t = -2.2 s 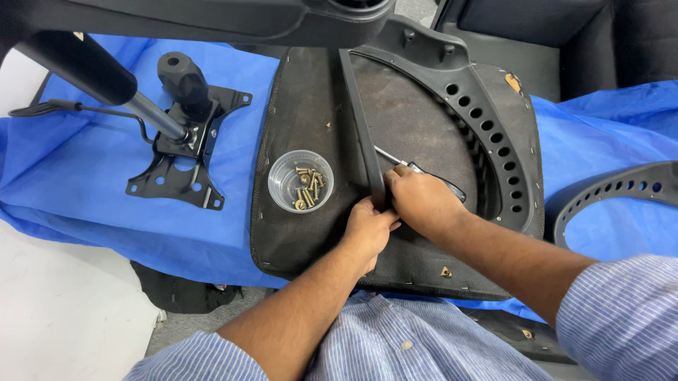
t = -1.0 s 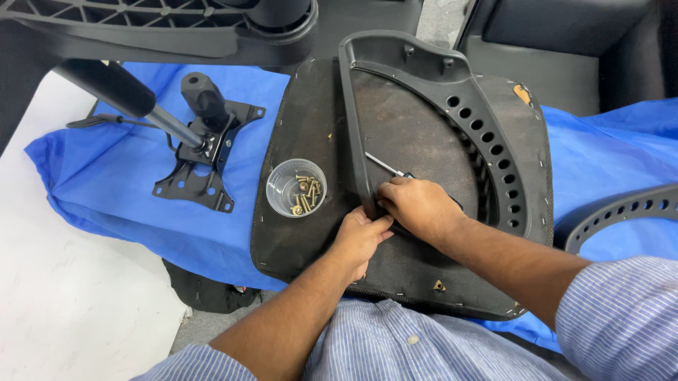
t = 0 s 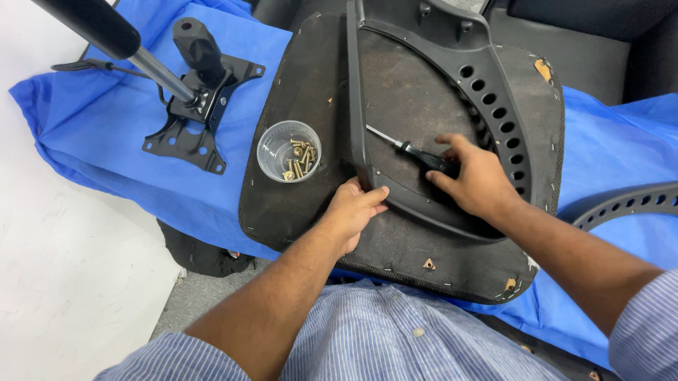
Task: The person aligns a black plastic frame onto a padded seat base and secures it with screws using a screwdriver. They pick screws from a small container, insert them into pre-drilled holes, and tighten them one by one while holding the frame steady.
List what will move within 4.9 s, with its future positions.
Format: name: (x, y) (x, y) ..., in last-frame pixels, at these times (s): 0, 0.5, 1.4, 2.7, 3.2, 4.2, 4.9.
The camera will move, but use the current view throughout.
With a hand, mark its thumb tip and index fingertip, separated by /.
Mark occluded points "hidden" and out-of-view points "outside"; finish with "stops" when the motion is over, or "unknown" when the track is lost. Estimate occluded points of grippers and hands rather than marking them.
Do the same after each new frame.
black-handled screwdriver: (421, 156) (472, 106) (430, 114) (383, 118) (394, 107) (394, 112) (400, 114)
right hand: (431, 178)/(440, 138) (490, 92)/(501, 83) (430, 114)/(441, 92) (376, 135)/(376, 84) (388, 114)/(402, 78) (388, 119)/(405, 83) (396, 118)/(412, 88)

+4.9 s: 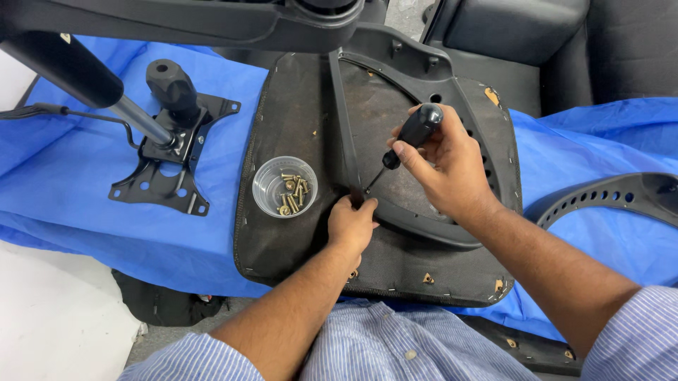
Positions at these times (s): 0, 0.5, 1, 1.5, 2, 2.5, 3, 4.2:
black-handled screwdriver: (405, 143) (406, 148) (402, 145) (394, 145) (392, 148) (394, 147) (394, 143) (391, 133)
right hand: (398, 146)/(410, 118) (400, 155)/(410, 125) (396, 151)/(405, 120) (383, 156)/(389, 116) (380, 161)/(386, 119) (380, 162)/(385, 122) (389, 151)/(382, 119) (376, 143)/(378, 119)

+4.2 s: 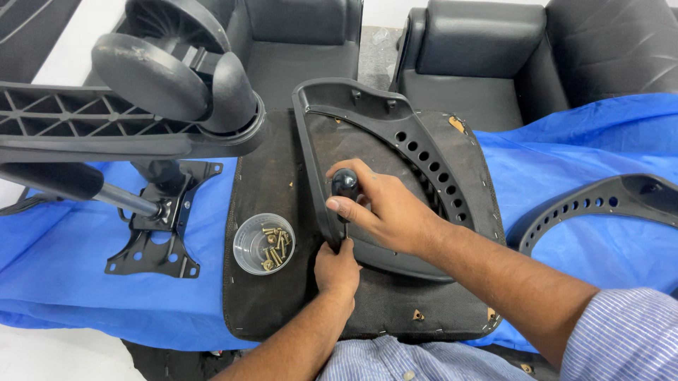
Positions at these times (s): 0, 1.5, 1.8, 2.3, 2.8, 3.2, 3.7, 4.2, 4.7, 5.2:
black-handled screwdriver: (345, 190) (348, 196) (346, 198) (347, 197) (357, 191) (371, 186) (373, 187) (350, 196) stops
right hand: (331, 204)/(333, 178) (331, 214)/(335, 184) (335, 218)/(335, 185) (332, 215)/(331, 185) (350, 207)/(348, 177) (365, 193)/(369, 166) (367, 196)/(371, 170) (363, 174)/(339, 179) (369, 151)/(333, 176) (359, 157)/(335, 179)

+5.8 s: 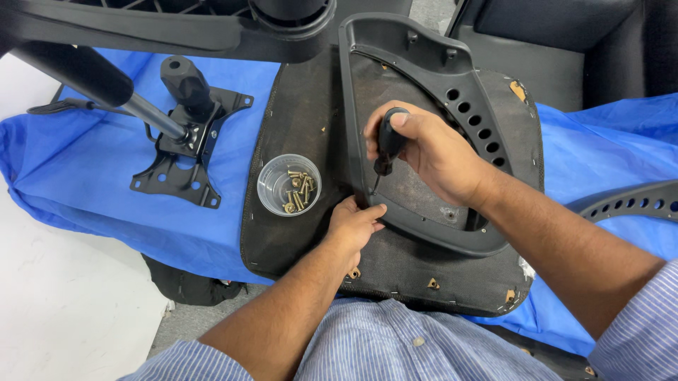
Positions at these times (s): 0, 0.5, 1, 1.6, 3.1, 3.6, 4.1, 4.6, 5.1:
right hand: (393, 117)/(367, 135) (382, 122)/(370, 137) (400, 105)/(369, 132) (392, 126)/(371, 137) (413, 115)/(374, 126) (401, 118)/(382, 122) (404, 121)/(386, 126) (407, 116)/(374, 130) (411, 119)/(370, 137)

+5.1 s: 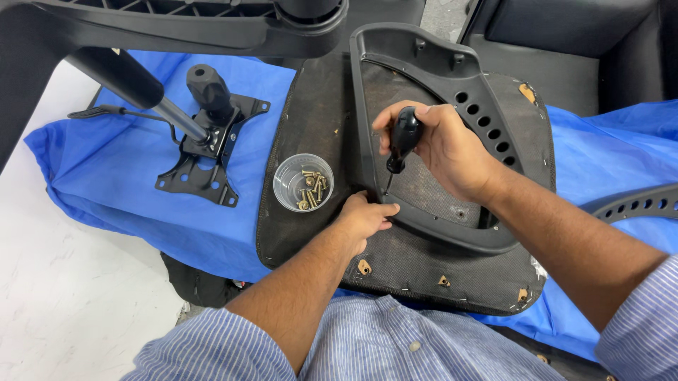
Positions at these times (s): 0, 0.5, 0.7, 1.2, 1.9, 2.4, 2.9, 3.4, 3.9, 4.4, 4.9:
black-handled screwdriver: (402, 144) (402, 146) (403, 144) (409, 154) (399, 152) (408, 147) (403, 146) (400, 150) (400, 151) (398, 158) (407, 149)
left hand: (396, 205)/(388, 202) (398, 205)/(390, 201) (398, 206)/(391, 200) (399, 209)/(392, 203) (399, 205)/(393, 201) (398, 206)/(388, 200) (398, 204)/(386, 199) (396, 202)/(386, 197) (399, 206)/(391, 207) (386, 214)/(370, 212) (388, 217)/(369, 211)
right hand: (420, 111)/(380, 130) (418, 115)/(383, 125) (422, 110)/(391, 120) (442, 123)/(401, 126) (407, 121)/(392, 126) (425, 110)/(396, 125) (412, 114)/(383, 134) (408, 121)/(375, 144) (407, 114)/(384, 137) (400, 135)/(384, 141) (416, 103)/(402, 125)

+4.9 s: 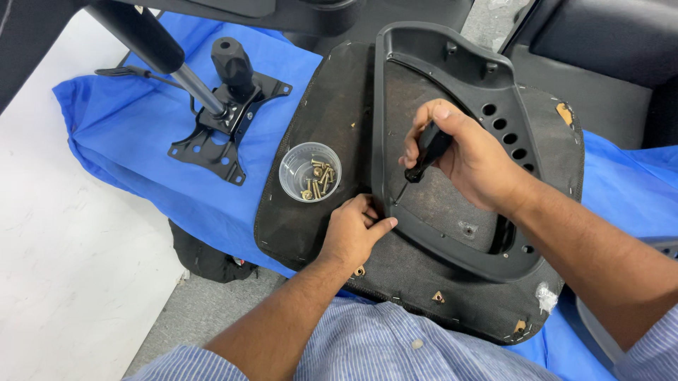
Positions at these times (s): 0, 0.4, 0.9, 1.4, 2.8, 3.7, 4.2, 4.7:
black plastic armrest frame: (489, 101) (488, 100) (487, 103) (488, 100) (485, 102) (486, 101) (484, 101) (477, 76)
black-handled screwdriver: (424, 157) (422, 163) (415, 165) (420, 165) (423, 167) (425, 163) (434, 170) (457, 139)
right hand: (440, 110)/(423, 131) (431, 123)/(402, 140) (433, 125)/(396, 143) (432, 124)/(411, 151) (447, 120)/(423, 142) (454, 114)/(423, 138) (471, 135)/(445, 142) (443, 116)/(449, 93)

